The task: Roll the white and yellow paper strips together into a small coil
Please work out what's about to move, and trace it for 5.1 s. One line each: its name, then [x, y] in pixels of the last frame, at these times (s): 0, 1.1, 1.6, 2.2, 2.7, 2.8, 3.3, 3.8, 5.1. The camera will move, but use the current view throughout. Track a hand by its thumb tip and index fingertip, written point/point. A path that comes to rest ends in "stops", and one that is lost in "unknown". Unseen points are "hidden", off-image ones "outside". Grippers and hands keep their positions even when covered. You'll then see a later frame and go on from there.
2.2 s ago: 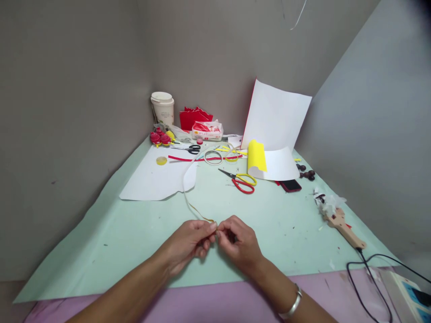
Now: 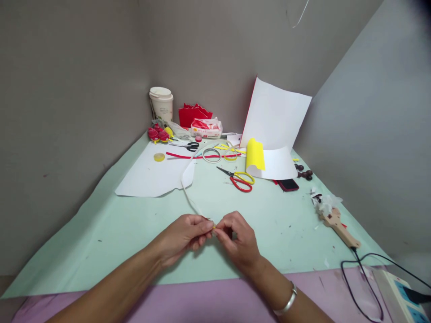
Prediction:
left hand: [216, 222]/[209, 236] [214, 231]/[206, 241] [216, 221]/[208, 236] [216, 223]/[209, 236] [214, 233]/[208, 243] [214, 235]/[208, 245] [215, 227]/[209, 238] [216, 226]/[210, 238] [216, 221]/[208, 236]
right hand: [216, 229]/[217, 233] [212, 236]/[210, 239] [217, 229]/[214, 231] [217, 230]/[213, 233] [215, 240]/[212, 241] [214, 242]/[210, 242] [217, 235]/[213, 237] [216, 233]/[213, 235] [218, 230]/[213, 230]

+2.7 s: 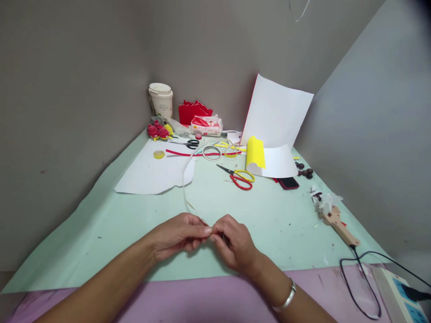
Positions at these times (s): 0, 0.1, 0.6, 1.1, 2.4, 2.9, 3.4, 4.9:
left hand: [214, 230]/[208, 240] [214, 232]/[208, 242] [214, 225]/[209, 235] [216, 224]/[209, 235] [216, 219]/[207, 234] [216, 224]/[210, 234] stops
right hand: [215, 237]/[211, 239] [213, 239]/[210, 240] [217, 233]/[212, 234] [215, 231]/[213, 232] stops

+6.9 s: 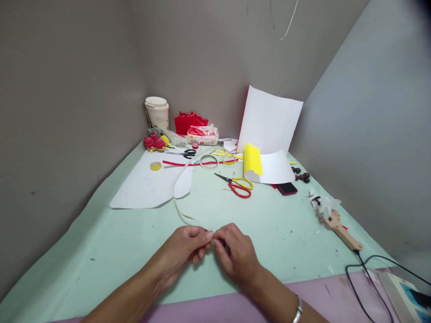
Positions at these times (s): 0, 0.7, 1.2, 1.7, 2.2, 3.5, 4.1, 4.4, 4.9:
white and yellow paper strips: [181, 212] [181, 205] [187, 199] [182, 206] [187, 197] [188, 195] [185, 200] [183, 203] [192, 192]

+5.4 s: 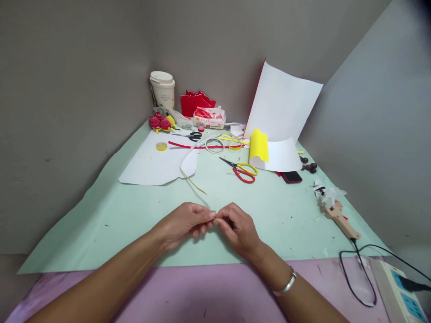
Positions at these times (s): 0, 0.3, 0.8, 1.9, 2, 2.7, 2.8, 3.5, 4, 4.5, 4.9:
white and yellow paper strips: [190, 179] [191, 180] [191, 177] [189, 181] [191, 180] [192, 178] [192, 177] [193, 177] [195, 175] [193, 177] [196, 173]

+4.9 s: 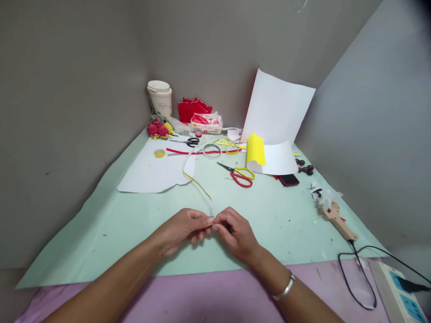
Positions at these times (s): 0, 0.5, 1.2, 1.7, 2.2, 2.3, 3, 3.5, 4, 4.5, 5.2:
white and yellow paper strips: [194, 180] [200, 175] [198, 177] [197, 172] [196, 177] [196, 179] [200, 174] [195, 180] [194, 182] [195, 181] [204, 175]
left hand: [217, 219]/[212, 232] [221, 211]/[215, 222] [219, 211]/[213, 224] [217, 207]/[211, 220] [220, 212]/[214, 225] [220, 213]/[214, 225] [218, 210]/[212, 223] [219, 213]/[215, 224] [218, 214]/[213, 224] [218, 215]/[214, 226] [216, 220]/[212, 232]
right hand: [217, 226]/[215, 227] [219, 218]/[218, 219] [220, 219]/[217, 221] [220, 217]/[217, 217] [220, 220]/[216, 221] [219, 221]/[216, 221] [219, 218]/[217, 219] [219, 220]/[216, 221] [217, 219]/[216, 221] [218, 222]/[215, 222] [215, 226]/[213, 226]

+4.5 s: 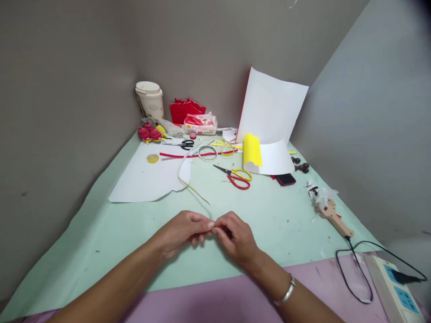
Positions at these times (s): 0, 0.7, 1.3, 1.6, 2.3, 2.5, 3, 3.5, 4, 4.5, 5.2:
white and yellow paper strips: [191, 188] [200, 181] [197, 183] [193, 188] [196, 184] [195, 186] [198, 184] [196, 189] [196, 189] [198, 189] [206, 181]
right hand: [217, 229]/[214, 230] [214, 234]/[212, 234] [215, 232]/[213, 232] [216, 228]/[216, 231] [215, 228]/[217, 228] [216, 226]/[216, 229] [215, 231]/[214, 231] [217, 229]/[216, 231] [216, 228]/[217, 229] [216, 231]/[215, 232] [213, 237]/[214, 236]

